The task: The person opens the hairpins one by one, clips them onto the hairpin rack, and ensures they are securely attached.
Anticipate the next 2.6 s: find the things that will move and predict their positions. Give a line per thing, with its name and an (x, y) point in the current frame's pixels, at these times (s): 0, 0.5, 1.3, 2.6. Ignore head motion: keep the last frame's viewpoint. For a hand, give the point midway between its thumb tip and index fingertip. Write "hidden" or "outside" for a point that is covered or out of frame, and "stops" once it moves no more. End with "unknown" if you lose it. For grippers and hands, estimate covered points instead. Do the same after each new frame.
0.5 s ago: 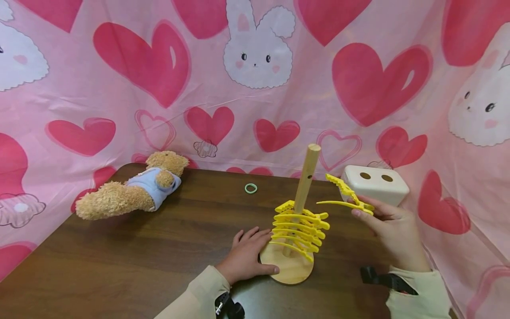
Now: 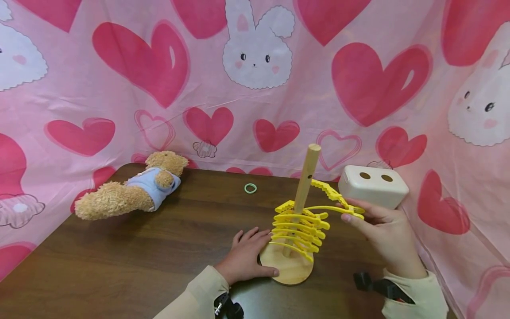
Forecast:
yellow hair clip: (338, 201) (324, 205) (313, 211) (312, 210)
right hand: (346, 208) (333, 211) (321, 216) unknown

